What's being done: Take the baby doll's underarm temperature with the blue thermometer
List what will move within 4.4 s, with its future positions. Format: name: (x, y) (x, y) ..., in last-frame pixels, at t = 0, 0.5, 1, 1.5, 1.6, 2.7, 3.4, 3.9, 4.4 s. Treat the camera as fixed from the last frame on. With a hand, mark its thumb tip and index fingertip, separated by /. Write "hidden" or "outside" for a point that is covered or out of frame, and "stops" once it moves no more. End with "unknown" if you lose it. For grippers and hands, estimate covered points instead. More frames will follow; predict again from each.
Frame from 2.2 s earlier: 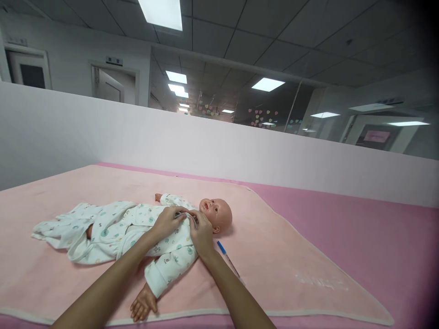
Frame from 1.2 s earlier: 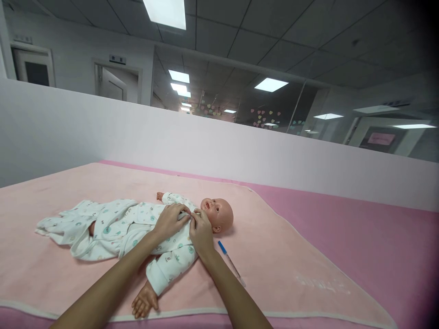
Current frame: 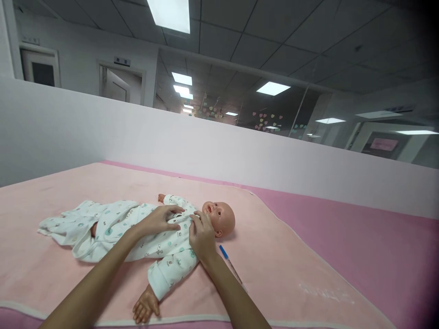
left hand: (180, 227)/(186, 212) (174, 216)/(180, 212) (175, 220)/(180, 216) (173, 220)/(179, 218) (174, 221)/(178, 218) (174, 223)/(177, 221) (154, 234)/(161, 221) (156, 227)/(159, 222) (154, 227)/(158, 222)
right hand: (195, 222)/(188, 217) (181, 222)/(177, 220) (181, 219)/(178, 219) (182, 219)/(179, 219) (182, 218)/(179, 219) (184, 219)/(178, 220) (166, 222)/(165, 216) (171, 220)/(167, 222) (170, 219)/(167, 223)

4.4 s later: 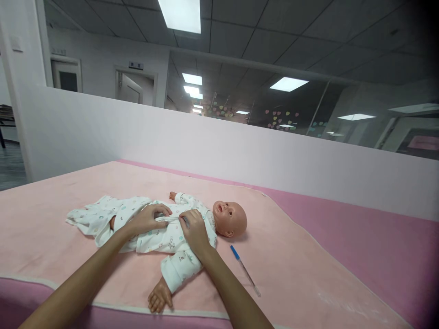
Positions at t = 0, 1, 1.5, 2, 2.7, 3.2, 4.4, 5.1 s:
blue-capped thermometer: (244, 268) (244, 268) (244, 268) (245, 268) (229, 211) (230, 239) (239, 260) (239, 260)
left hand: (166, 223)/(170, 219) (169, 221)/(171, 221) (163, 216)/(171, 215) (161, 206)/(167, 211) (164, 205)/(169, 205) (163, 205)/(169, 206) (200, 215)/(203, 216) (202, 211)/(201, 219)
right hand: (182, 217)/(179, 220) (183, 217)/(179, 219) (182, 217)/(179, 219) (247, 272)/(249, 271) (246, 202)/(251, 221) (252, 227)/(262, 243) (205, 208)/(197, 204) (203, 220)/(197, 207)

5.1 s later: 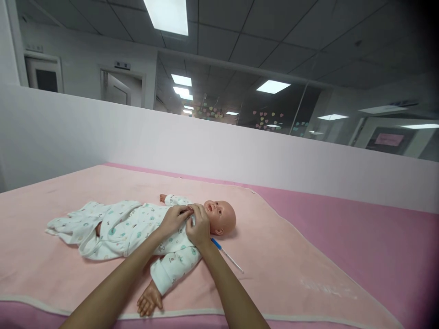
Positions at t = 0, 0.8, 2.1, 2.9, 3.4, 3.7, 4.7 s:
left hand: (191, 211)/(191, 219) (189, 215)/(194, 218) (180, 213)/(183, 216) (174, 218)/(173, 220) (177, 218)/(176, 219) (176, 213)/(177, 214) (178, 215)/(176, 215)
right hand: (192, 220)/(187, 208) (195, 219)/(188, 208) (192, 218)/(185, 211) (189, 215)/(186, 217) stops

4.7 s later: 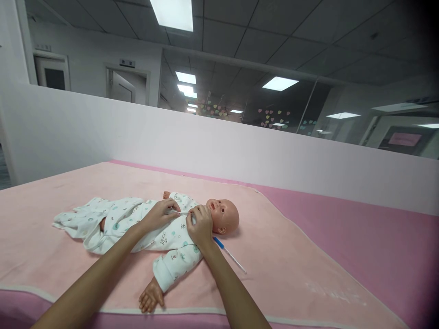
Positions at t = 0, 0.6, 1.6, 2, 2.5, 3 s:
left hand: (180, 213)/(179, 213) (180, 216)/(180, 216) (160, 219)/(161, 220) (162, 218)/(161, 219) (163, 219)/(162, 220) (163, 218)/(163, 217)

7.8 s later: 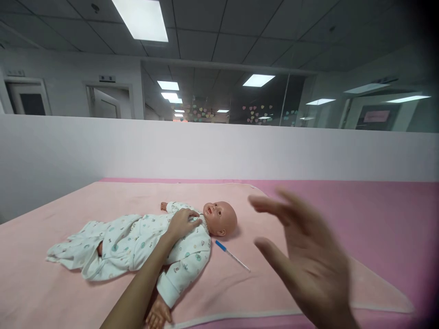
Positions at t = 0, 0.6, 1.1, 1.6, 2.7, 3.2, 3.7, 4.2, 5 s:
blue-capped thermometer: (233, 256) (228, 255) (201, 214) hidden hidden hidden hidden hidden hidden
left hand: (200, 219)/(200, 217) (186, 205)/(186, 202) (184, 203)/(185, 201) (184, 202)/(185, 196) (176, 214)/(179, 209) (189, 219)/(182, 207) (186, 217)/(182, 207) stops

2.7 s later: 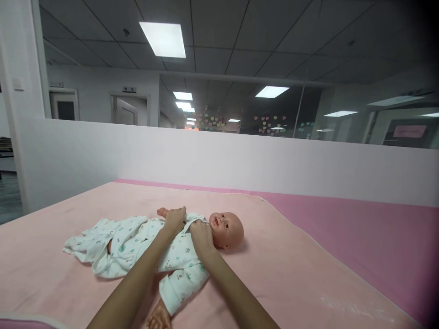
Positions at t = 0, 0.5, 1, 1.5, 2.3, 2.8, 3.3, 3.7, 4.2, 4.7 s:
left hand: (182, 220)/(185, 215) (194, 226)/(189, 213) (192, 223)/(188, 213) (191, 222)/(189, 213) (191, 222)/(189, 213) (192, 221)/(189, 211) (195, 234)/(195, 225) (189, 212)/(192, 212) (190, 215)/(192, 216) (190, 213)/(193, 217)
right hand: (198, 229)/(195, 232) (233, 207)/(230, 208) (233, 212)/(226, 210) (230, 217)/(225, 216) (231, 217)/(227, 208) (231, 215)/(226, 211) (234, 213)/(230, 216) (212, 225)/(207, 224) (200, 232)/(195, 228) (204, 230)/(197, 226)

